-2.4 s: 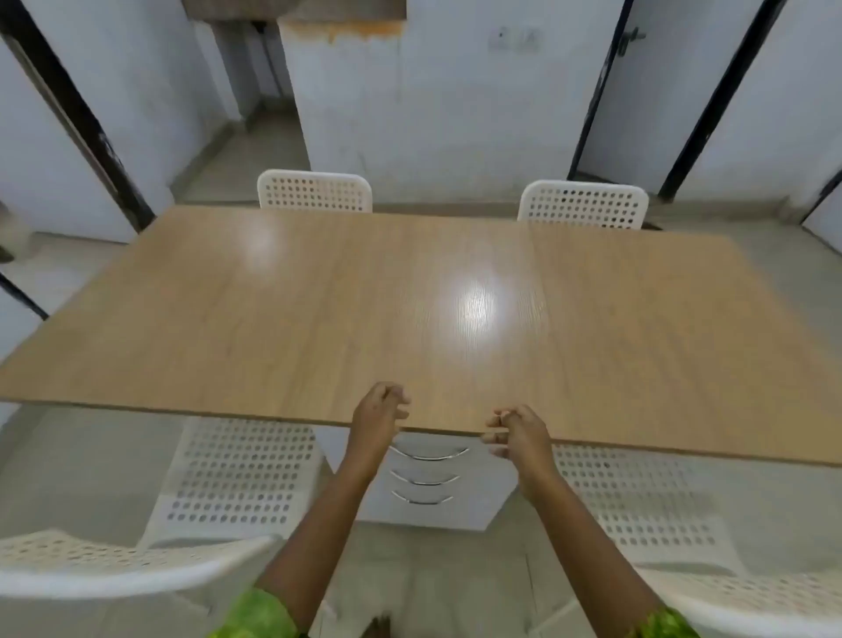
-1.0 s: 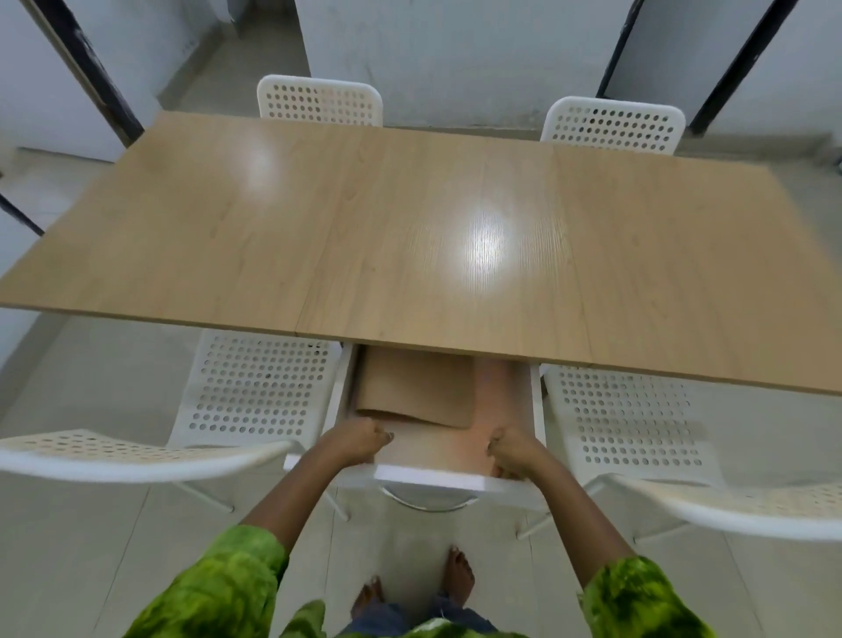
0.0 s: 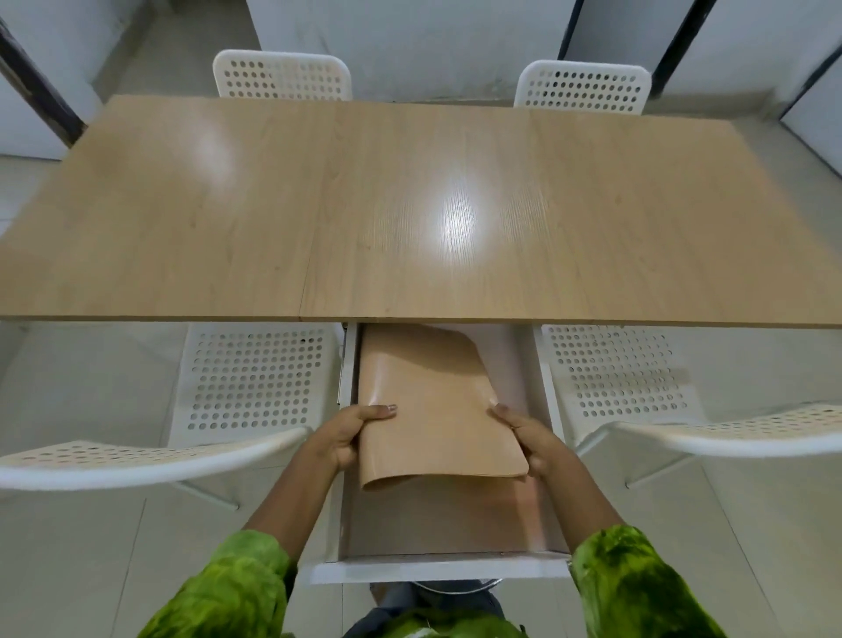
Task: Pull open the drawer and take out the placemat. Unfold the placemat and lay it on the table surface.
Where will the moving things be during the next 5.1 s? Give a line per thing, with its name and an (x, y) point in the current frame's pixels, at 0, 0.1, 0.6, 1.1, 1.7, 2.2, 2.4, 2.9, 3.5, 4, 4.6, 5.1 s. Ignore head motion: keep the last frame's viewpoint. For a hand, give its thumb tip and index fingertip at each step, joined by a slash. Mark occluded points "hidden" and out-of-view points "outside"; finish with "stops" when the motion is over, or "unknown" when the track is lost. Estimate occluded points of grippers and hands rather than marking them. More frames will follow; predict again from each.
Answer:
stack of tan placemats: (432, 408) (436, 416) (494, 379) (464, 239) (434, 218) (431, 235) (429, 233) (430, 228) (384, 230) (349, 231) stops
tan placemat: hidden hidden hidden hidden hidden hidden hidden hidden (439, 184) (426, 167) (539, 216) (817, 246)
left hand: (402, 418)/(401, 418) (401, 431)/(400, 432) (519, 324)/(513, 335) (443, 192)/(459, 196) (382, 264)/(378, 250) (377, 263)/(372, 248) (358, 251)/(372, 246) (345, 243)/(372, 250) (396, 223)/(391, 239) (370, 230)/(366, 204) (427, 241)/(440, 212) (660, 230)/(677, 223)
right hand: (483, 409)/(478, 425) (489, 413)/(483, 417) (508, 343)/(497, 334) (487, 197)/(467, 200) (503, 91)/(486, 93) (460, 216)/(448, 215) (421, 256)/(418, 249) (393, 295)/(406, 268) (416, 253)/(415, 269) (468, 203)/(462, 214) (676, 235)/(689, 241) outside

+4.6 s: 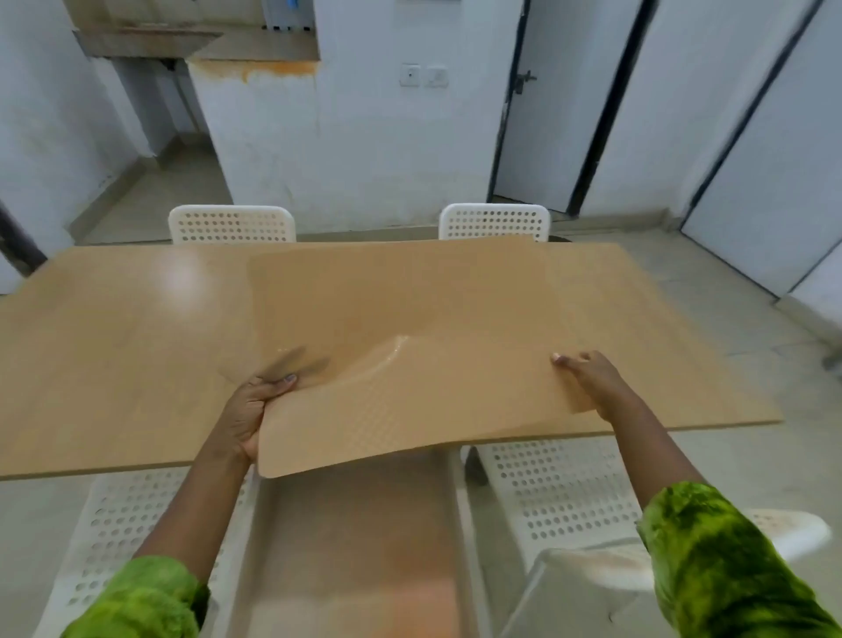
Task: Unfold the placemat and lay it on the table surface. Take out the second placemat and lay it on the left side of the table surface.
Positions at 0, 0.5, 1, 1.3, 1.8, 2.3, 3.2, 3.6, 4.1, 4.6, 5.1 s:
tan placemat: (414, 349) (653, 359) (644, 345) (628, 358) (618, 365) stops
left hand: (301, 382)/(315, 353) (531, 353)/(545, 345) (531, 358)/(511, 329) (527, 366)/(514, 341) (519, 375)/(503, 354) (527, 365)/(508, 351) (550, 325)/(530, 308) (617, 365)/(594, 344) (566, 367)/(543, 345) (549, 357)/(533, 355) (414, 462)/(440, 467)
right hand: (553, 353)/(573, 356) (792, 387)/(795, 377) (770, 363)/(774, 356) (741, 365)/(733, 361) (728, 382)/(726, 382) (725, 373)/(717, 367) (644, 325)/(647, 310) (627, 371)/(617, 349) (687, 369)/(687, 355) (649, 361)/(634, 353) (522, 448)/(516, 455)

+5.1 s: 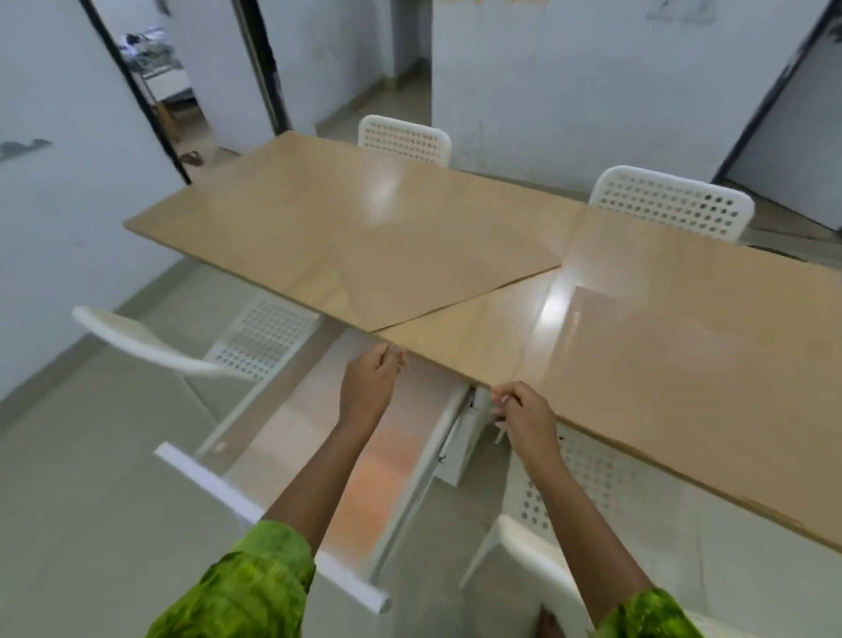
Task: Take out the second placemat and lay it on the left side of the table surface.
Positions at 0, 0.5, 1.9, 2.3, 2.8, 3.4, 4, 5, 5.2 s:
stack of tan placemats: (441, 263) (441, 263) (429, 259) (438, 258) (427, 253) (422, 251) stops
tan placemat: hidden hidden hidden hidden hidden (390, 219) (324, 170) (212, 198) (225, 212)
left hand: (393, 348)/(410, 362) (223, 354)/(240, 362) (267, 242)/(269, 252) (318, 262)/(326, 271) (336, 263)/(337, 268) (366, 247)/(365, 251) (289, 186)/(301, 175) (173, 181)/(187, 168) (182, 199)/(193, 183)
right hand: (505, 398)/(489, 397) (337, 379)/(316, 376) (339, 284)/(354, 281) (347, 340)/(356, 323) (366, 286)/(365, 296) (362, 274)/(371, 279) (380, 216)/(391, 223) (285, 229)/(276, 218) (294, 239)/(296, 234)

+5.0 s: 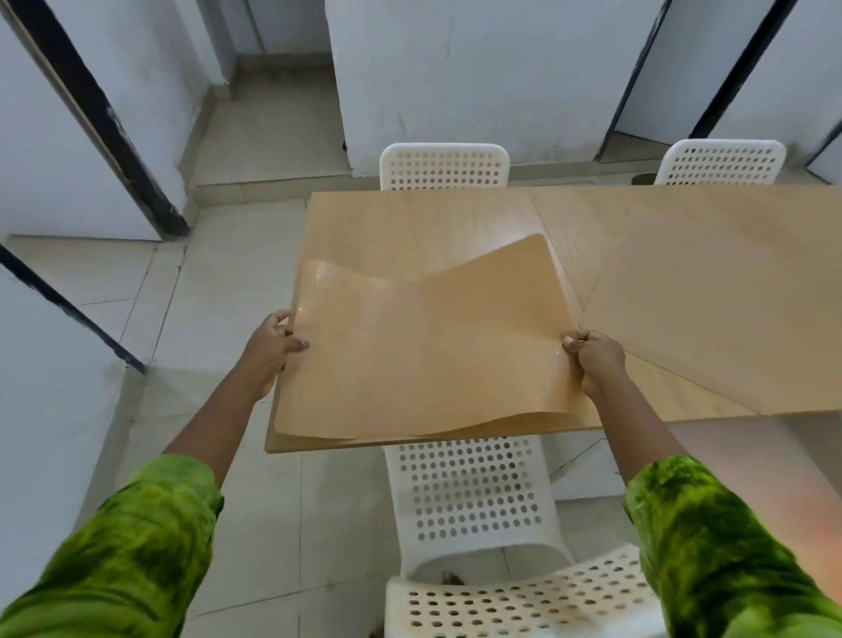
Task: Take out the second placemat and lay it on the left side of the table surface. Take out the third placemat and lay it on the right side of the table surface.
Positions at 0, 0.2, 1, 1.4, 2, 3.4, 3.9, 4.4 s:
tan placemat: (432, 349) (433, 356) (431, 350) (450, 352) stops
left hand: (309, 347)/(295, 316) (315, 367)/(296, 332) (355, 332)/(334, 308) (409, 310)/(407, 288) (411, 336)/(405, 305) (609, 336)/(591, 318) (612, 323)/(590, 314) (676, 303)/(664, 302)
right hand: (565, 345)/(564, 337) (567, 351)/(562, 344) (518, 328)/(522, 317) (425, 305)/(431, 281) (463, 331)/(477, 306) (683, 365)/(675, 352) (680, 364)/(676, 355) (671, 360)/(676, 352)

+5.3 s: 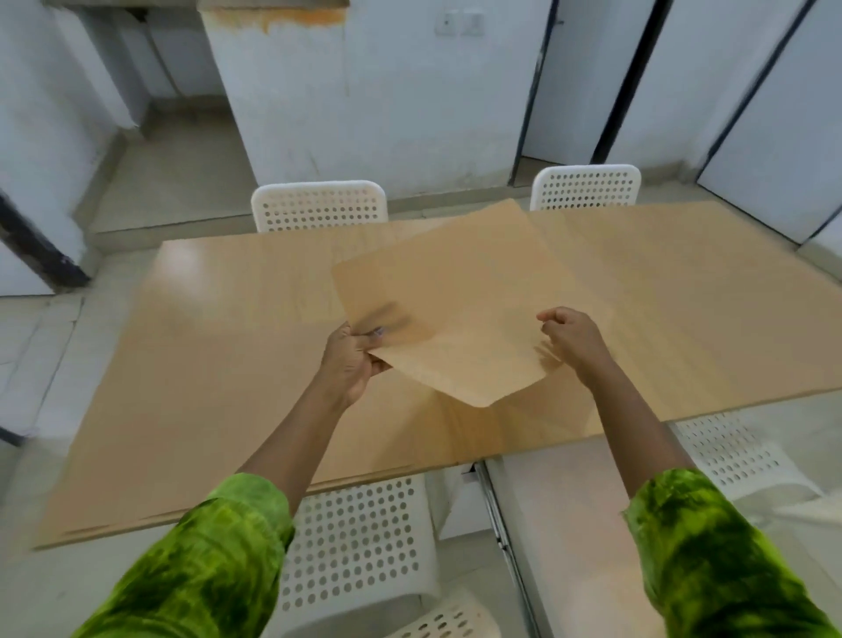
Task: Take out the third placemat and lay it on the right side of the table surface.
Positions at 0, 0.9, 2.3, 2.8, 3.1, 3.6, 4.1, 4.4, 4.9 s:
tan placemat: (460, 300) outside outside (143, 174) (211, 175) (230, 153) (241, 167) (247, 172) (259, 198)
left hand: (387, 340)/(390, 319) outside outside (127, 152)/(136, 137) (212, 138)/(226, 130) (292, 138)/(309, 134) (343, 171)/(356, 169) (350, 196)/(352, 202) (359, 235)/(384, 244)
right hand: (548, 324)/(536, 317) (200, 397)/(189, 397) (157, 280)/(145, 273) (239, 256)/(244, 254) (281, 280)/(288, 282) (220, 277)/(214, 264) (186, 279)/(183, 269) (181, 270)/(173, 257) (181, 262)/(174, 275)

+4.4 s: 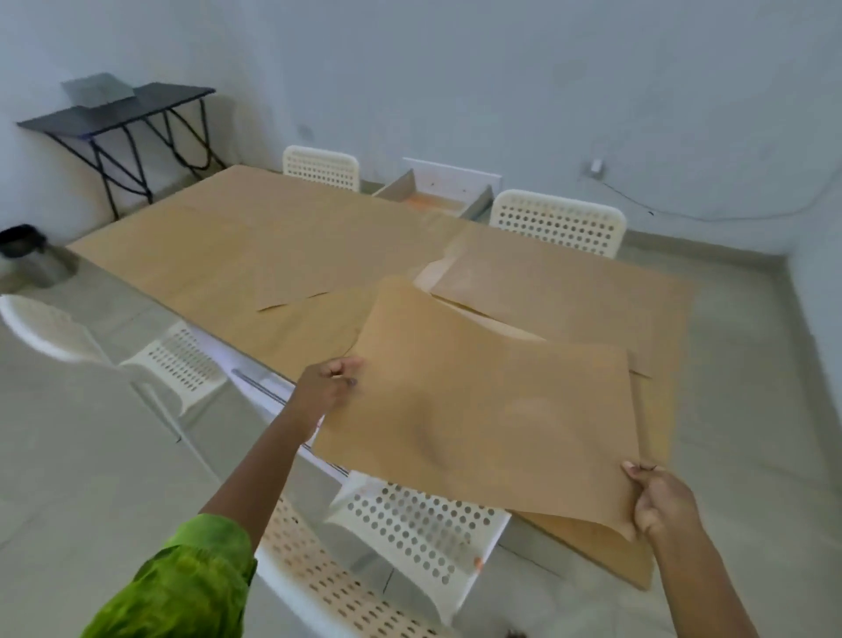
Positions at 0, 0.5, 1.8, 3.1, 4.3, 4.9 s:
tan placemat: (487, 410) (483, 404) (463, 387) (477, 375) stops
left hand: (349, 386)/(362, 364) (374, 382)/(361, 358) (377, 375)/(379, 358) (486, 343)/(492, 321) (464, 335)/(469, 312) (433, 384)/(444, 357)
right hand: (620, 469)/(630, 464) (620, 487)/(631, 478) (622, 488)/(636, 482) (514, 354)/(527, 345) (576, 383)/(605, 372) (527, 436)/(564, 420)

